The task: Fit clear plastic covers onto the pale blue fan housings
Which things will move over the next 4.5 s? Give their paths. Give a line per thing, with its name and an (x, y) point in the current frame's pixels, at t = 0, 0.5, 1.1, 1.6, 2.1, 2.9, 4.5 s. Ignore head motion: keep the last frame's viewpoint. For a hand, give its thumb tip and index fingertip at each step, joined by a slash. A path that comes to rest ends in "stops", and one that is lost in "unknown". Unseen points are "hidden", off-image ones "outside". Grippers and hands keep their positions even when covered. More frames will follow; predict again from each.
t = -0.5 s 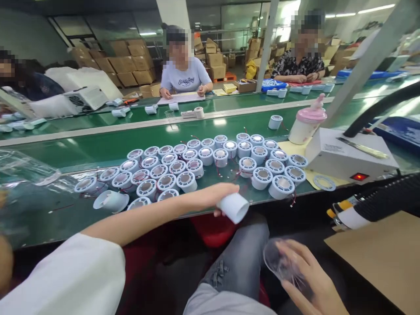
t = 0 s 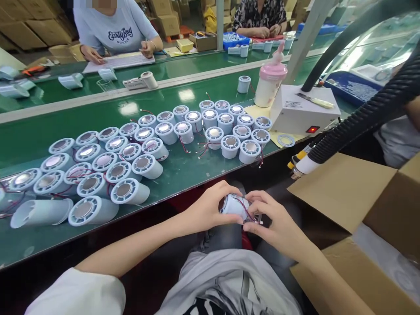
pale blue fan housing: (235, 208) (245, 210) (286, 177) (268, 212) (269, 221) (267, 227) hidden
clear plastic cover: (253, 211) (255, 213) (291, 182) (279, 217) (281, 226) (281, 233) hidden
left hand: (244, 223)/(244, 199) (245, 231)/(250, 195) (289, 186)/(290, 173) (264, 237)/(281, 198) (257, 248)/(282, 204) (253, 253)/(280, 208) unknown
right hand: (246, 220)/(250, 223) (264, 203)/(264, 208) (287, 193)/(291, 181) (275, 233)/(276, 212) (281, 239)/(280, 212) (285, 212)/(274, 224) (315, 198)/(297, 194)

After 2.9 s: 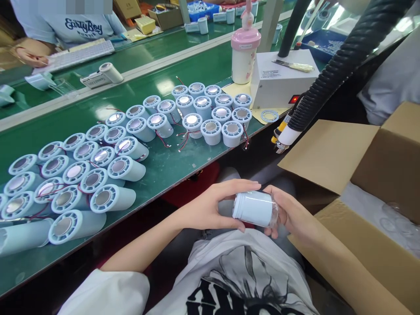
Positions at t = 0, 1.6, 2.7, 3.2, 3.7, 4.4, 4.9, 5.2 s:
pale blue fan housing: (253, 208) hidden (159, 77) stops
pale blue fan housing: hidden hidden hidden (161, 160) (201, 189) (238, 190) (241, 189) (244, 192)
clear plastic cover: hidden hidden hidden hidden (266, 206) (253, 190) (252, 190) (257, 192)
right hand: (270, 191)/(262, 204) (299, 171)/(283, 170) unknown

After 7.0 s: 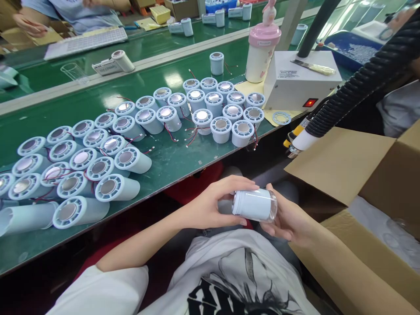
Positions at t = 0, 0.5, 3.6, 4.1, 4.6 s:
pale blue fan housing: (252, 205) (252, 202) (221, 57) stops
pale blue fan housing: hidden hidden (183, 173) (223, 209) (229, 202)
clear plastic cover: hidden hidden hidden (249, 190) (253, 200)
left hand: (246, 231)/(260, 191) (247, 225)/(254, 177) (195, 174)/(183, 162) (236, 190)/(242, 199) (242, 203)/(246, 196)
right hand: (261, 183)/(254, 215) (261, 220)/(260, 192) unknown

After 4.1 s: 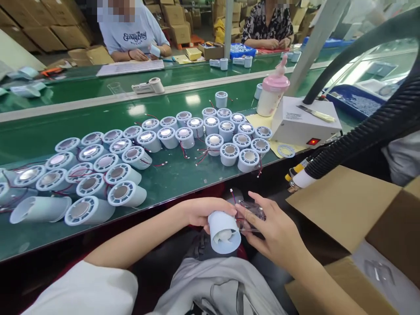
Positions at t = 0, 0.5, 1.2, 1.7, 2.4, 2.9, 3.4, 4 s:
pale blue fan housing: (224, 232) (230, 225) (246, 222) (245, 225) (277, 196) (273, 192) (274, 206) hidden
clear plastic cover: (251, 216) (254, 228) (257, 225) (260, 232) (282, 206) (282, 203) (289, 223) (273, 218)
left hand: (239, 215)/(243, 224) (243, 229)/(247, 221) (247, 245)/(256, 208) (247, 253)/(255, 208) (282, 201)/(281, 185) (278, 193)/(277, 179) (267, 217)/(268, 189) unknown
right hand: (249, 225)/(235, 208) (253, 240)/(257, 243) (263, 215)/(261, 231) (257, 246)/(257, 222) (282, 213)/(287, 204) (289, 202)/(282, 196) (305, 216)/(291, 211) (300, 225)/(281, 227)

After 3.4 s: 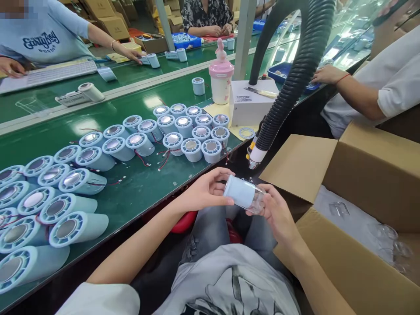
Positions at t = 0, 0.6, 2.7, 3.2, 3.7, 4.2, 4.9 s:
pale blue fan housing: (240, 192) hidden hidden hidden (172, 247) (201, 227) (216, 227)
clear plastic cover: (257, 202) (239, 203) hidden hidden hidden hidden hidden
right hand: (266, 192)/(258, 191) (258, 203)/(248, 209) (390, 211)/(389, 211) unknown

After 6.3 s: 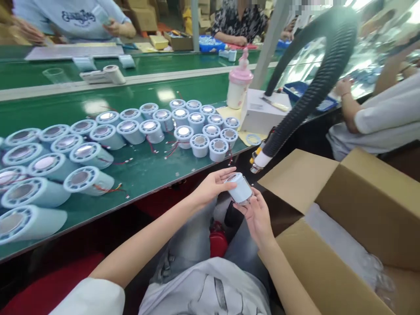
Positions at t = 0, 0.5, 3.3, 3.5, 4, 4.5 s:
pale blue fan housing: (89, 181) (89, 181) (118, 210) (172, 229) (191, 227) (195, 225)
clear plastic cover: hidden hidden hidden (205, 222) (216, 215) (212, 224)
left hand: (239, 186)/(238, 169) (251, 175)/(248, 167) (128, 207)/(125, 199) (175, 209)/(184, 214) (198, 226)/(205, 222) (204, 246)/(208, 207)
right hand: (251, 194)/(249, 190) (261, 188)/(254, 187) unknown

